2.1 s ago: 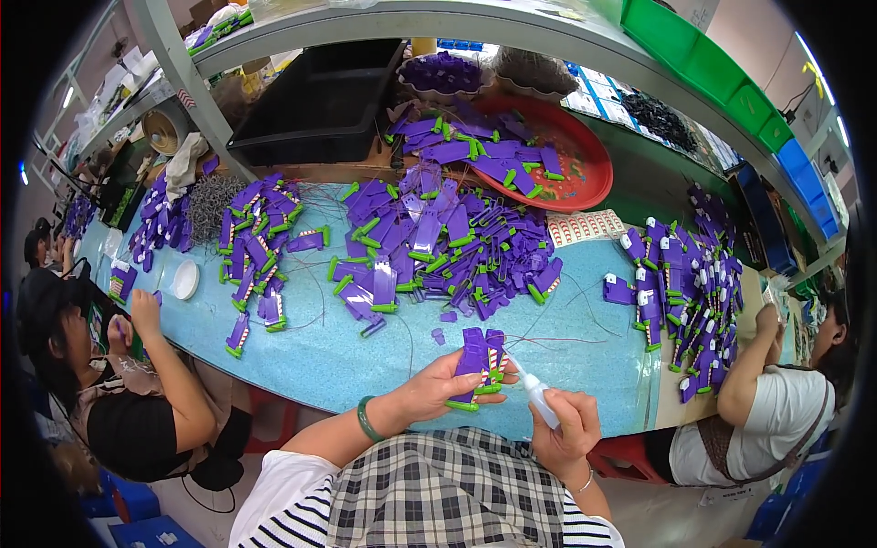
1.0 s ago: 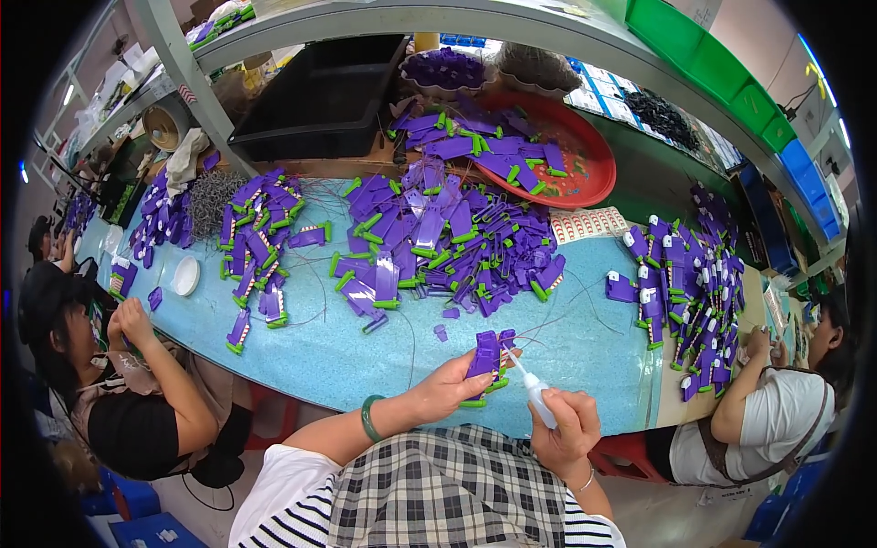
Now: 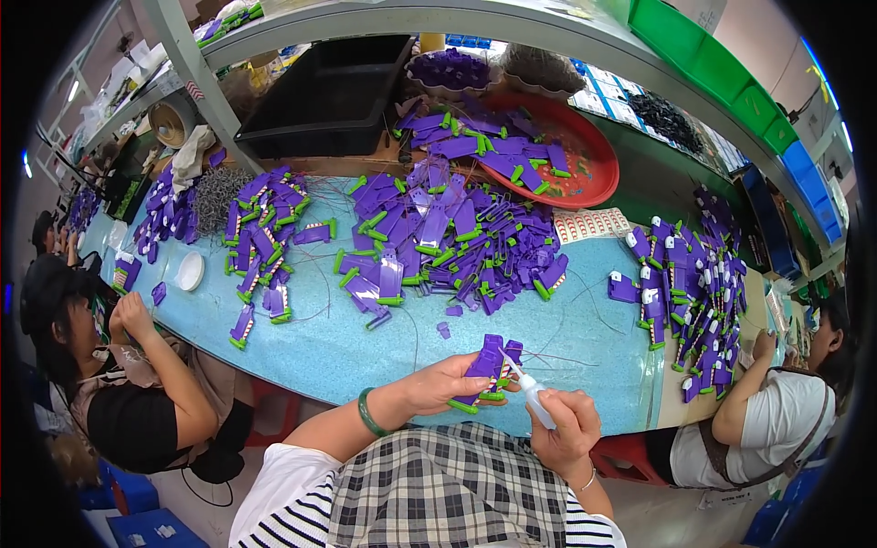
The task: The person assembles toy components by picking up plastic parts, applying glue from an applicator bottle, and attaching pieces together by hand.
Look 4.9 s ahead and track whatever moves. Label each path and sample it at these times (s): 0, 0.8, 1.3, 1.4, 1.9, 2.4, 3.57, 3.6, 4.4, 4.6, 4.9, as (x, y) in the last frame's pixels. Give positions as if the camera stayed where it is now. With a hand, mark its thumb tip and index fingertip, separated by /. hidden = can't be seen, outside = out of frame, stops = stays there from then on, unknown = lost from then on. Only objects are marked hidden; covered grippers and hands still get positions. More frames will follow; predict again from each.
white glue bottle: (537, 400) (533, 404) (535, 408) (531, 407) (528, 404) (528, 407) (567, 404) (567, 404) (551, 388) (554, 383) (543, 374)
bunch of purple and green toy parts: (491, 369) (494, 367) (491, 361) (486, 357) (489, 358) (491, 343) (450, 345) (437, 337) (269, 241) (322, 261) (330, 287)
left hand: (491, 378)/(514, 363) (498, 379)/(511, 357) (495, 371)/(514, 352) (492, 365)/(511, 346) (494, 370)/(511, 343) (493, 362)/(495, 324) (452, 353)/(477, 331) (436, 341)/(457, 320) (278, 243)/(282, 227) (321, 272)/(328, 251) (334, 297)/(336, 276)
right hand: (530, 403)/(541, 396) (527, 407)/(534, 401) (527, 411)/(536, 404) (525, 411)/(535, 404) (523, 408)/(530, 399) (523, 410)/(532, 403) (552, 406)/(575, 400) (553, 406)/(575, 400) (545, 395)/(558, 383) (542, 389)/(557, 377) (533, 382)/(547, 368)

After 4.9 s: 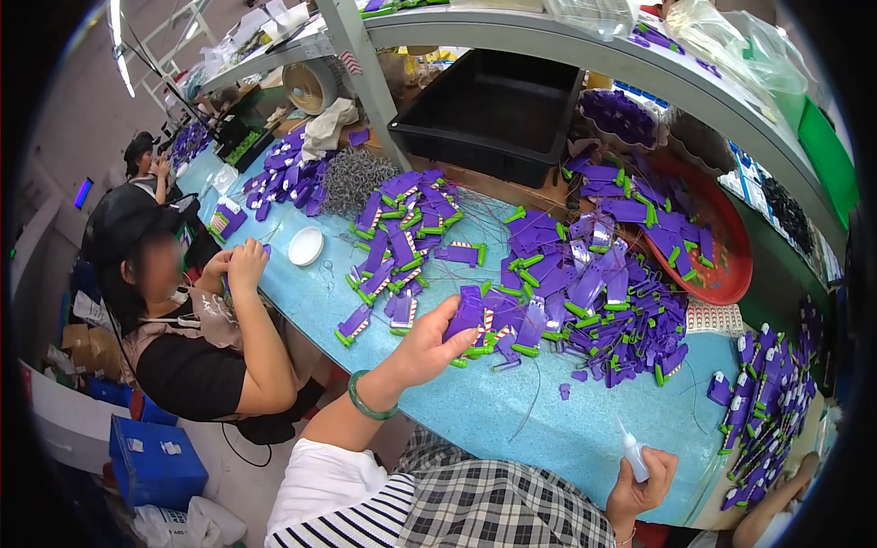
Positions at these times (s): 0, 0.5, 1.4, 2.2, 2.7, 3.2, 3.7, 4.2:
white glue bottle: (634, 456) (632, 445) (675, 335) (607, 128) (638, 124) (623, 195) (556, 246) (566, 256)
bunch of purple and green toy parts: (473, 321) (466, 306) (498, 270) (496, 273) (503, 272) (505, 272) (515, 286) (522, 290)
pale pink rag: hidden hidden hidden hidden (620, 140) (573, 188) (530, 235) (531, 248)
left hand: (476, 333)/(481, 310) (471, 315)/(467, 295) (502, 279)/(502, 256) (501, 275)/(503, 264) (504, 278)/(502, 274) (510, 281)/(510, 273) (519, 302)/(514, 286) (520, 308)/(521, 282)
right hand: (622, 460)/(642, 452) (625, 451)/(639, 439) (656, 342)/(669, 321) (593, 140)/(595, 137) (613, 130)/(620, 129) (591, 202)/(602, 197) (528, 257)/(536, 247) (542, 255)/(552, 249)

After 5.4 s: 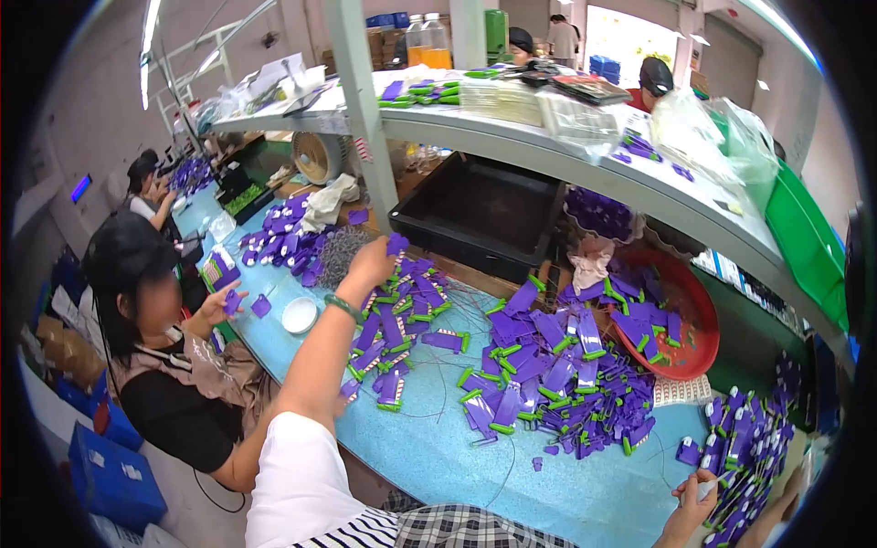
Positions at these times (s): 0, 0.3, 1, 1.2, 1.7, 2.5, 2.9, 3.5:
white glue bottle: (700, 490) (701, 515) outside outside (619, 534) (595, 531) stops
purple and green toy part: hidden hidden (642, 402) (642, 439) (582, 497) (561, 495) (561, 495) (568, 489)
left hand: (392, 258)/(386, 243) (417, 260)/(423, 246) (639, 428)/(648, 421) (637, 438)/(648, 431) (594, 501)/(603, 494) (572, 498)/(582, 493) (572, 501)/(582, 494) (569, 499)/(581, 481)
right hand: (694, 477)/(698, 471) (691, 505)/(704, 492) outside/(660, 538) outside/(655, 533) (604, 538)/(632, 526) (584, 535)/(603, 532) (583, 534)/(600, 531) (583, 538)/(595, 533)

